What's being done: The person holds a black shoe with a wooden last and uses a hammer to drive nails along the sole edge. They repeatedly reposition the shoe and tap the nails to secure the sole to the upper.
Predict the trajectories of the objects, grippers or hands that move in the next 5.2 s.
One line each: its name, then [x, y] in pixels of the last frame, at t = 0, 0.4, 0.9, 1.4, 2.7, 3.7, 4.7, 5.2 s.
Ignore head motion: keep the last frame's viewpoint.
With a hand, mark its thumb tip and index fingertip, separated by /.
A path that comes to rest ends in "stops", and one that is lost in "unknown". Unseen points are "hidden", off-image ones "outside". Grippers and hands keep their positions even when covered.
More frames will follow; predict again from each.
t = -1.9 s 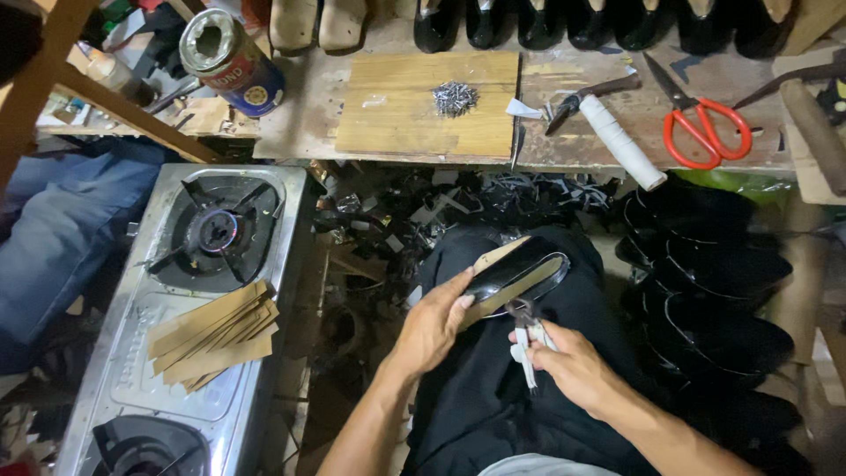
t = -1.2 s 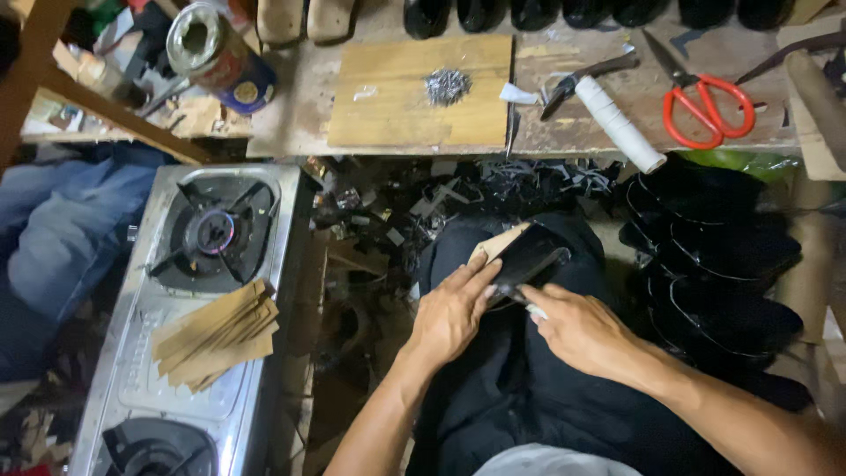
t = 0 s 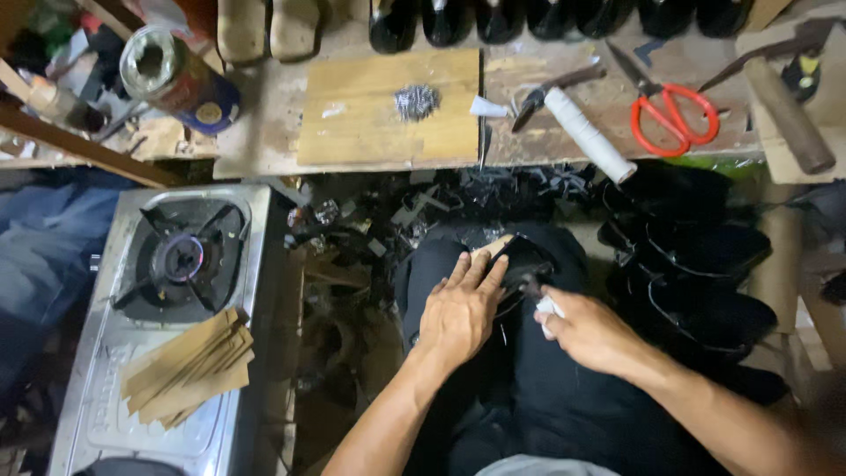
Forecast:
black shoe on a wooden last: [508, 271] [511, 272] [518, 261] [512, 262] [495, 278] [504, 281] [486, 292] [490, 287]
lasting pliers with white-wrapped handles: [543, 304] [556, 288] [555, 290] [560, 268] [510, 312] [504, 388] [501, 346] [512, 351]
left hand: [498, 296]/[500, 258] [503, 296]/[506, 256] [508, 282]/[512, 247] [510, 266]/[504, 229] [466, 321]/[467, 266] [535, 262]/[540, 219] [450, 347]/[455, 299] [471, 316]/[471, 277]
right hand: [543, 314]/[543, 295] [561, 308]/[553, 276] [554, 302]/[548, 278] [556, 272]/[558, 258] [513, 322]/[522, 318] [503, 395]/[507, 389] [508, 363]/[503, 327] [507, 359]/[501, 347]

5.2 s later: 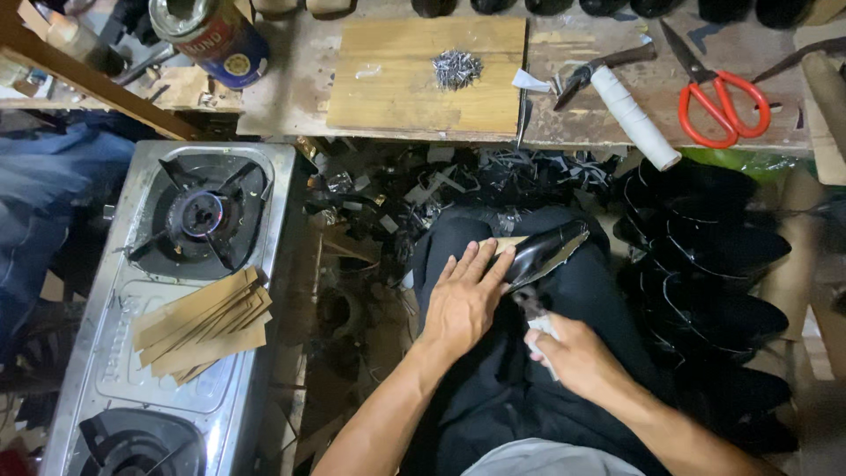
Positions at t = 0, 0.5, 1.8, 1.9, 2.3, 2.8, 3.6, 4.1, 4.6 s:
black shoe on a wooden last: [527, 259] [535, 257] [549, 245] [548, 244] [529, 245] [531, 238] [531, 288] [513, 330] [234, 201]
lasting pliers with white-wrapped handles: [539, 327] [570, 289] [597, 266] [582, 264] [575, 259] [527, 280] [660, 258] [569, 332] [304, 189]
left hand: [505, 288]/[509, 248] [501, 293]/[516, 245] [543, 263]/[539, 208] [541, 260]/[538, 208] [469, 273]/[470, 247] [464, 270]/[473, 246] [452, 303]/[469, 278] [429, 310]/[423, 265] [452, 291]/[453, 270]
right hand: [534, 334]/[527, 323] [588, 306]/[573, 269] [579, 269]/[589, 272] [574, 269]/[589, 278] [568, 265]/[582, 274] [525, 285]/[541, 292] [634, 259]/[629, 256] [595, 345]/[526, 346] [263, 208]/[267, 216]

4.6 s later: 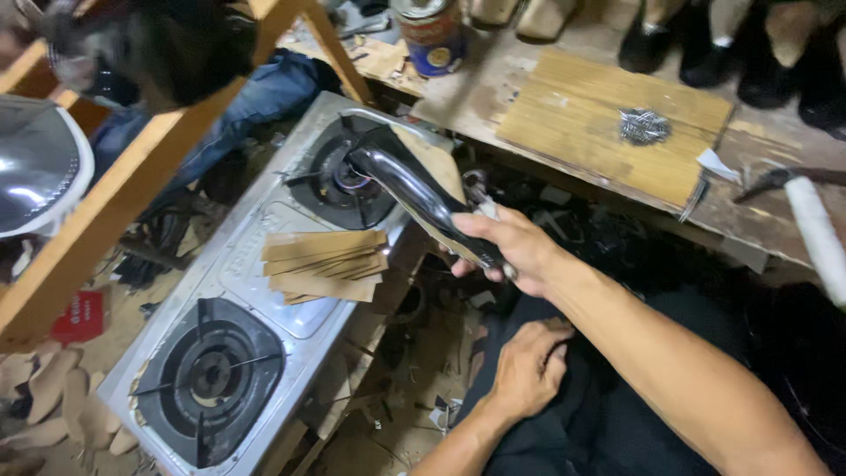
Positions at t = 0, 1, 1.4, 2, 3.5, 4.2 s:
black shoe on a wooden last: [423, 196] [596, 424] outside outside outside outside
lasting pliers with white-wrapped handles: [486, 209] [702, 437] outside outside outside outside
left hand: [558, 353]/[567, 334] [606, 382]/[578, 302] [696, 461]/[696, 393] [687, 434]/[691, 392] [699, 448]/[708, 416] [683, 454]/[695, 433]
right hand: [450, 212]/[438, 217] [673, 439]/[670, 422] outside/[718, 469] outside/[705, 438] outside/[715, 460] outside

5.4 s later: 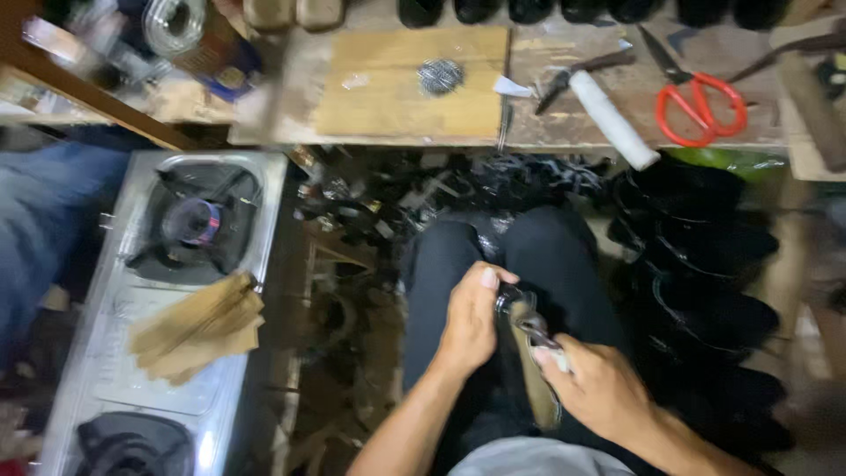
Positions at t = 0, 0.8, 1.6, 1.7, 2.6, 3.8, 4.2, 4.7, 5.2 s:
black shoe on a wooden last: [526, 357] [480, 337] [477, 327] [475, 330] [473, 323] [506, 268] [494, 262] stops
lasting pliers with white-wrapped handles: [551, 350] [516, 318] [487, 339] [487, 343] [485, 369] [570, 405] stops
hammer with white-wrapped handle: [601, 108] [601, 108] [601, 108] [601, 108] [601, 108] [601, 108] [590, 96] [618, 210] [529, 296]
left hand: [487, 269]/[510, 279] [459, 312]/[459, 285] [458, 312]/[459, 288] [457, 319]/[460, 295] [457, 340]/[465, 314] [466, 309]/[457, 259] [457, 303]/[451, 257] [459, 296]/[436, 246] [464, 294]/[441, 251]
right hand: [538, 351]/[550, 354] [526, 336]/[497, 307] [489, 347]/[483, 306] [490, 354]/[482, 314] [482, 381]/[481, 339] [559, 332]/[539, 287] [577, 113]/[598, 79] [564, 220]/[572, 191] [511, 322]/[514, 301]

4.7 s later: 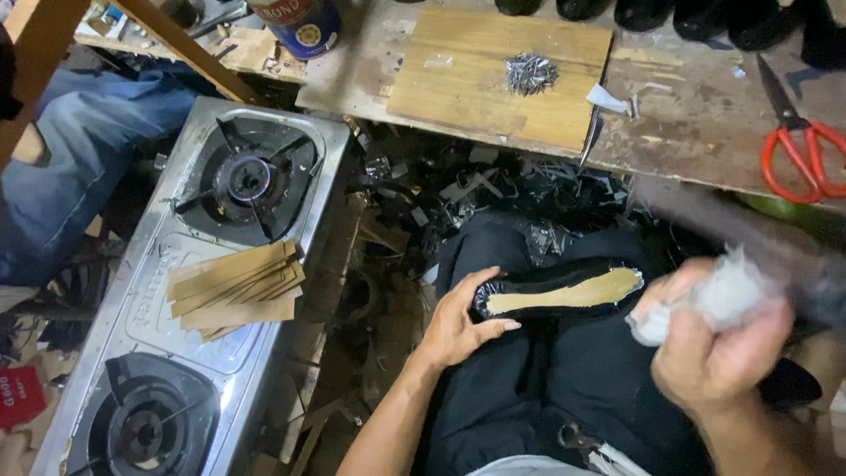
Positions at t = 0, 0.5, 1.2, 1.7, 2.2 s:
hammer with white-wrapped handle: [720, 284] [586, 345] [551, 339] [544, 330] [561, 347]
right hand: [669, 292]/[686, 261] [571, 378]/[576, 354] [535, 360]/[535, 316] [534, 359]/[531, 315] [542, 366]/[549, 320]

